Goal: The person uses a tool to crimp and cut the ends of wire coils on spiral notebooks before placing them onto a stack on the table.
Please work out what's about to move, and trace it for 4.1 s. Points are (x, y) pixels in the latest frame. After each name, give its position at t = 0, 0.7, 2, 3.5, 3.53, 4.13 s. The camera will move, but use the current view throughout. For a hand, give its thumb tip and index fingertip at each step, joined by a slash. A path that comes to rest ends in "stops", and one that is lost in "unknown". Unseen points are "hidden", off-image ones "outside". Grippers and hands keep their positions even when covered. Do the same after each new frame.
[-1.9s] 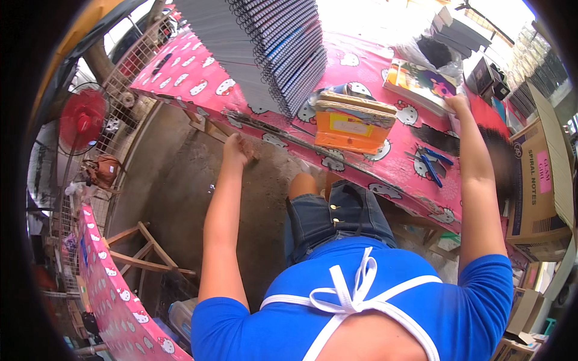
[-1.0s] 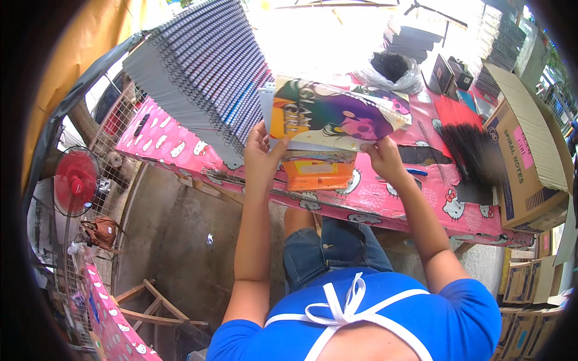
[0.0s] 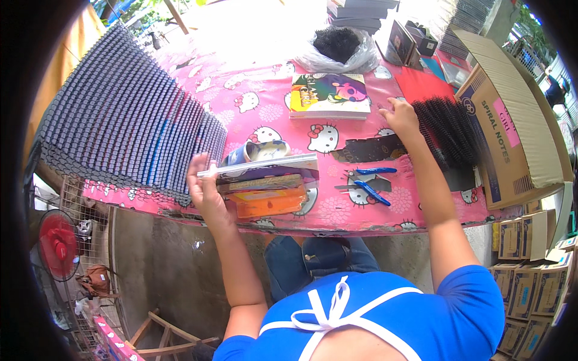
colorful Glam Girl notebook: (264, 169) (255, 171) (255, 178) (258, 173) (259, 173) (256, 179)
blue slide slipper: (257, 152) (257, 152) (377, 99) (308, 143) (308, 143) (326, 125)
black spiral wire coil: hidden (345, 157) (330, 167) (334, 157) (336, 158) (329, 169)
left hand: (209, 166)/(196, 157) (303, 168)/(300, 155) (301, 177)/(285, 170) (297, 169)/(286, 160) (297, 171)/(287, 161) (296, 177)/(281, 169)
right hand: (384, 110)/(389, 101) (333, 161)/(325, 148) (331, 126)/(321, 116) (331, 162)/(324, 153) (331, 162)/(322, 153) (340, 134)/(340, 117)

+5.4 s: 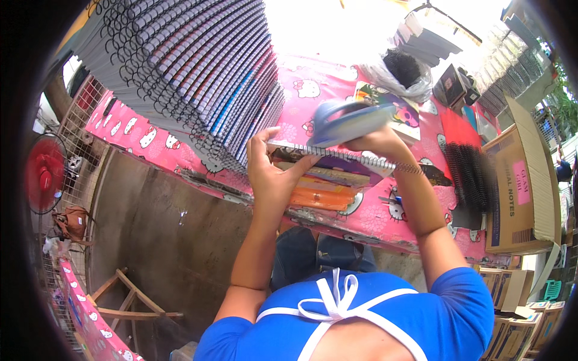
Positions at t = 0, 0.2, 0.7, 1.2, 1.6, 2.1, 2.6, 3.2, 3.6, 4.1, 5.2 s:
colorful Glam Girl notebook: (327, 163) (332, 165) (312, 158) (319, 158) (319, 155) outside outside hidden hidden hidden hidden
colorful Glam Girl notebook: (394, 108) (394, 108) (394, 108) (394, 108) (394, 108) (394, 108) (394, 108) (411, 102) (367, 138) (327, 160) (392, 171)
blue slide slipper: (350, 123) (359, 111) (348, 139) stops
blue-handled cutting pliers: (397, 201) (399, 200) (402, 196) (384, 216) (383, 213) (419, 186) (417, 198) stops
black spiral wire coil: (354, 158) (348, 159) (350, 153) (365, 165) (365, 164) hidden outside hidden hidden hidden hidden
left hand: (312, 156)/(279, 134) (294, 154)/(273, 133) (297, 153)/(278, 152) (343, 200)/(345, 191) (343, 200)/(346, 193) unknown
right hand: (350, 141)/(337, 115) (342, 136)/(327, 110) (396, 202)/(407, 173) (377, 230)/(385, 203) (374, 227)/(376, 206) (406, 195)/(413, 178) (415, 148)/(423, 139) (426, 130)/(436, 121) (384, 170)/(391, 150) (352, 199)/(366, 164) (446, 163)/(453, 161)

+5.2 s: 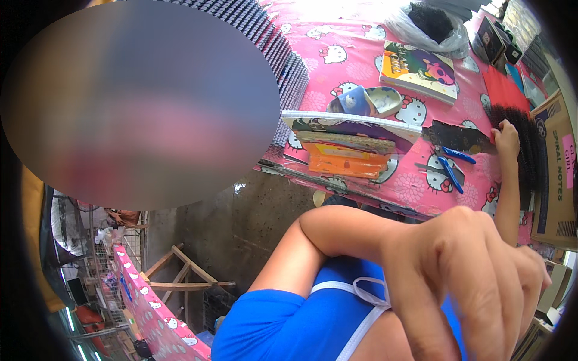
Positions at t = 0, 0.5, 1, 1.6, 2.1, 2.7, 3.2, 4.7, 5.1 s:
colorful Glam Girl notebook: (350, 131) (350, 131) (363, 127) (352, 128) (353, 130) (355, 133) (352, 133) (346, 126) (336, 134)
blue slide slipper: (366, 102) (366, 102) (366, 102) (366, 102) (356, 98) (414, 94) (416, 70) (363, 100) (363, 100)
black spiral wire coil: hidden hidden (444, 131) (427, 140) (421, 142) (400, 129) (392, 124) hidden hidden
left hand: (419, 336)/(492, 332) (343, 101)/(381, 74) (404, 139)/(398, 127) (391, 145)/(387, 130) (396, 144)/(384, 121) (382, 136)/(359, 106) (352, 127)/(324, 113) (345, 113)/(350, 101) (350, 119)/(352, 105)
right hand: (494, 127)/(501, 126) (493, 117)/(495, 109) (439, 137)/(440, 122) (422, 143)/(425, 135) (384, 112)/(382, 95) (427, 113)/(418, 91) (398, 108)/(383, 85) (353, 128)/(360, 100) (364, 118)/(369, 104)

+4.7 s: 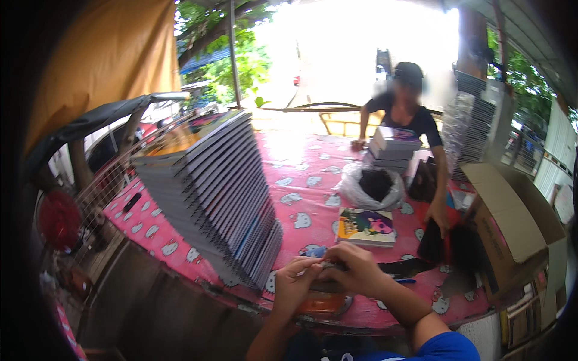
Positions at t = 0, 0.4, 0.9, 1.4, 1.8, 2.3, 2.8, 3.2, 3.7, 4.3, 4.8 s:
colorful Glam Girl notebook: (323, 271) (324, 273) (310, 276) (183, 130) hidden hidden hidden hidden hidden hidden hidden
colorful Glam Girl notebook: (367, 225) (367, 225) (367, 225) (367, 225) (367, 225) (368, 225) (373, 223) (364, 220) (321, 278) stops
black spiral wire coil: hidden hidden (313, 272) (213, 129) hidden hidden hidden hidden hidden hidden hidden
bunch of black wire coils: (463, 248) (463, 248) (463, 248) (463, 248) (463, 248) (463, 248) (463, 248) (463, 248) (463, 248) (459, 244) (444, 243)
left hand: (314, 267)/(316, 259) (316, 270)/(317, 261) (301, 271)/(291, 252) (118, 135)/(136, 141) (107, 177)/(107, 173) (323, 270)/(312, 257) (321, 269)/(313, 257) (303, 259)/(286, 244) (287, 276)/(268, 252) (286, 279)/(256, 256) (353, 281)/(348, 255)
right hand: (320, 275)/(324, 258) (327, 268)/(330, 260) (329, 270)/(321, 255) (235, 101)/(243, 104) (299, 141)/(310, 129) (379, 229)/(395, 223) (390, 228)/(401, 226) (386, 232)/(394, 220) (343, 304)/(355, 277) (447, 232)/(468, 230) (447, 228)/(451, 226)

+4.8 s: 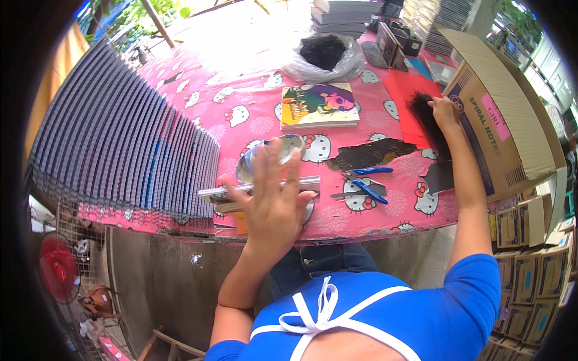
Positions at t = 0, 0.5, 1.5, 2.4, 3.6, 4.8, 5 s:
black spiral wire coil: hidden hidden hidden (368, 134) (337, 182) (326, 179) (326, 189)
left hand: (303, 187)/(286, 152) (305, 188)/(299, 179) (309, 185)/(300, 175) (306, 182)/(299, 177) (311, 190)/(303, 184) (298, 193)/(298, 191) (295, 201)/(296, 198)
right hand: (431, 103)/(436, 102) (440, 91)/(436, 89) (443, 101)/(444, 96) (365, 129)/(363, 122) (323, 179)/(324, 169) (317, 187)/(321, 178) (308, 164)/(305, 159)

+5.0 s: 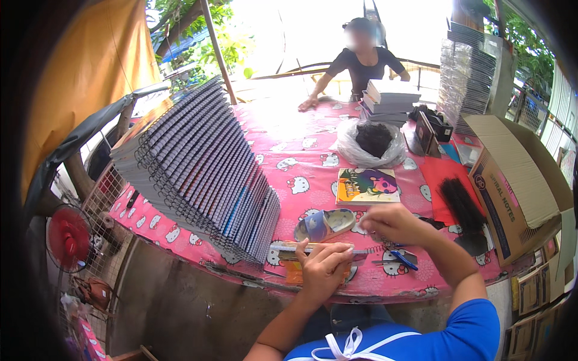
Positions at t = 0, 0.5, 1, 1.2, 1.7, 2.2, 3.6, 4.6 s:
colorful Glam Girl notebook: (314, 252) (322, 252) (323, 246) (323, 244) (326, 247) (329, 249) (302, 233) (150, 72)
blue slide slipper: (325, 225) (352, 204) (382, 202) (360, 211) (372, 205) (355, 207) (336, 233) (336, 233)
black spiral wire coil: (375, 249) (377, 250) (362, 239) (352, 235) (349, 241) (353, 239) (340, 230) (98, 47)
left hand: (349, 257)/(351, 254) (355, 257)/(342, 246) (342, 248)/(326, 231) (330, 248)/(314, 237) (332, 247)/(318, 241) (318, 246)/(297, 237) (336, 270)/(338, 262) (75, 106)/(74, 120)
right hand: (362, 230)/(360, 226) (359, 211)/(360, 198) (382, 222)/(374, 201) (373, 219)/(371, 203) (367, 224)/(360, 205) (348, 227)/(338, 210) (401, 263)/(404, 246) (398, 245)/(404, 224)

